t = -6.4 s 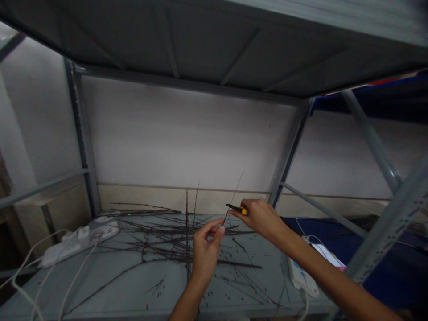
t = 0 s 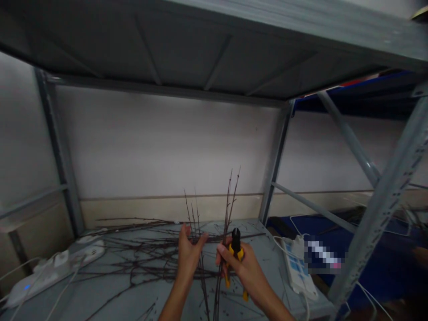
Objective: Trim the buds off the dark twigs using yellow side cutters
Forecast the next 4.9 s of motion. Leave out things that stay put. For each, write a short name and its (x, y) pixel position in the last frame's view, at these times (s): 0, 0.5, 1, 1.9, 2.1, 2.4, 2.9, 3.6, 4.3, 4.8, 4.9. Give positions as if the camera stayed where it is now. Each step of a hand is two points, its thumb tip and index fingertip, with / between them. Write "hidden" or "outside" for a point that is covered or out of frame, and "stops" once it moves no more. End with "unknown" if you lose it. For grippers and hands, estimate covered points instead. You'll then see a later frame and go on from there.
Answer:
yellow side cutters: (236, 253) (232, 249) (232, 240) (230, 245) (230, 245) (231, 244) (259, 222) (247, 200) (237, 186) (233, 197) (234, 198)
left hand: (205, 232)/(189, 223) (208, 230)/(199, 230) (219, 237)/(203, 240) (218, 214)/(220, 217) (216, 215)/(219, 218) (215, 214)/(218, 220) (224, 217)/(230, 223) (228, 222)/(231, 227) (217, 219)/(222, 224) stops
right hand: (218, 246)/(221, 253) (219, 245)/(218, 245) (217, 237)/(215, 235) (213, 241)/(220, 252) (214, 242)/(217, 252) (215, 244)/(219, 253) (246, 219)/(254, 222) (241, 202)/(249, 201) (223, 190)/(232, 197) (219, 203)/(223, 204) (220, 202)/(225, 204)

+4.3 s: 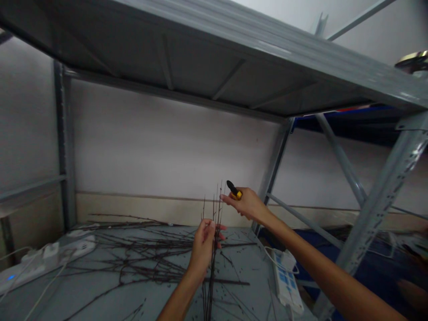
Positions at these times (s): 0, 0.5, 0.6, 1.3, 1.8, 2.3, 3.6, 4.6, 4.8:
yellow side cutters: (236, 193) (231, 204) (231, 204) (230, 225) (228, 226) (226, 225) (235, 211) (234, 226) (233, 224)
bunch of thin dark twigs: (213, 250) (214, 257) (212, 257) (209, 258) (210, 258) (212, 258) (214, 253) (210, 256) (209, 256)
left hand: (215, 223)/(218, 228) (217, 226)/(216, 227) (215, 226)/(216, 228) (218, 228)/(218, 228) (219, 229)/(220, 229) (216, 229)/(218, 229) (221, 227)/(217, 229) (220, 229)/(206, 231) (220, 229)/(206, 232)
right hand: (222, 196)/(230, 203) (218, 207)/(220, 209) (219, 207)/(222, 209) (222, 233)/(234, 225) (222, 229)/(233, 229) (220, 227)/(231, 228) (220, 210)/(223, 217) (222, 231)/(232, 230) (221, 231)/(234, 230)

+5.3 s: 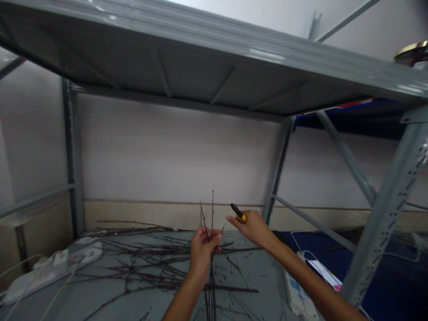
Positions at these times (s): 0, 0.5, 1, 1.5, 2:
yellow side cutters: (241, 216) (237, 202) (237, 205) (242, 212) (239, 210)
left hand: (222, 235)/(212, 238) (227, 237)/(218, 239) (223, 223)/(223, 221) stops
right hand: (226, 218)/(238, 229) (221, 202)/(226, 203) (219, 207)/(225, 211) (228, 218)/(241, 215) (225, 214)/(239, 218)

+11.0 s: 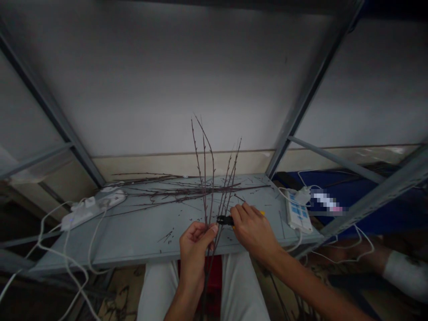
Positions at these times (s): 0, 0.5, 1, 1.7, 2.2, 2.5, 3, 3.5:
yellow side cutters: (231, 220) (235, 221) (235, 226) (233, 226) (234, 230) (233, 231) (233, 227) (236, 226)
bunch of dark budded twigs: (213, 205) (214, 204) (216, 197) (213, 211) (213, 212) (213, 213) (214, 201) (214, 201)
left hand: (217, 226)/(211, 232) (216, 223)/(212, 225) (212, 230)/(212, 229) (207, 231)/(209, 233) (207, 232)/(204, 226) (212, 226)/(210, 222) (210, 210)/(208, 214) (207, 199)/(207, 201)
right hand: (237, 219)/(235, 220) (224, 224)/(228, 231) (221, 218)/(218, 219) (213, 228)/(221, 223) (215, 232)/(223, 229) (214, 234)/(222, 231) (213, 230)/(222, 226) (216, 229)/(225, 226)

